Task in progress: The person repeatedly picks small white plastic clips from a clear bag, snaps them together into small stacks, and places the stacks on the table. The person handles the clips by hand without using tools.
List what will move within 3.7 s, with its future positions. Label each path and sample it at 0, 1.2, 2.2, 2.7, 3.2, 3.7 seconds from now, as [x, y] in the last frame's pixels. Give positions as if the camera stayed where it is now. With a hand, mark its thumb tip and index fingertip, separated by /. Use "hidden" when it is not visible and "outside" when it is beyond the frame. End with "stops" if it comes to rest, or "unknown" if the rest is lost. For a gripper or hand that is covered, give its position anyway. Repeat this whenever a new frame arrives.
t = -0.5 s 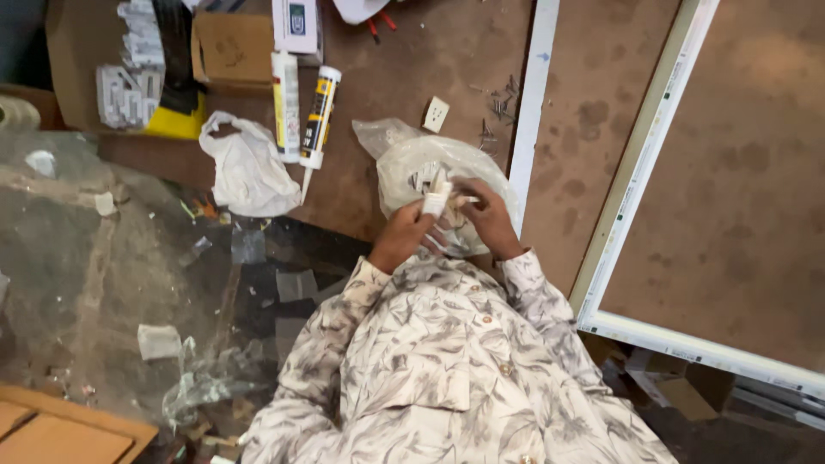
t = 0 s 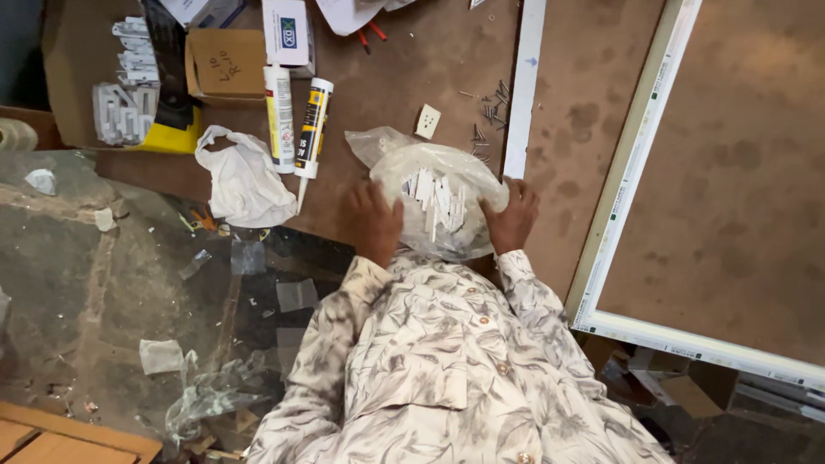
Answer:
clear plastic bag of white clips: [437, 198] [447, 211] [446, 199] [440, 187] [415, 186] [415, 186]
left hand: [401, 204]/[378, 188] [399, 196]/[393, 178] [380, 196]/[374, 165] [376, 146]/[359, 118] [388, 233]/[373, 221] [432, 181]/[417, 156]
right hand: [479, 201]/[501, 182] [503, 231]/[502, 215] [462, 248]/[453, 198] [460, 224]/[455, 184] [489, 259]/[490, 226] [492, 257]/[495, 221]

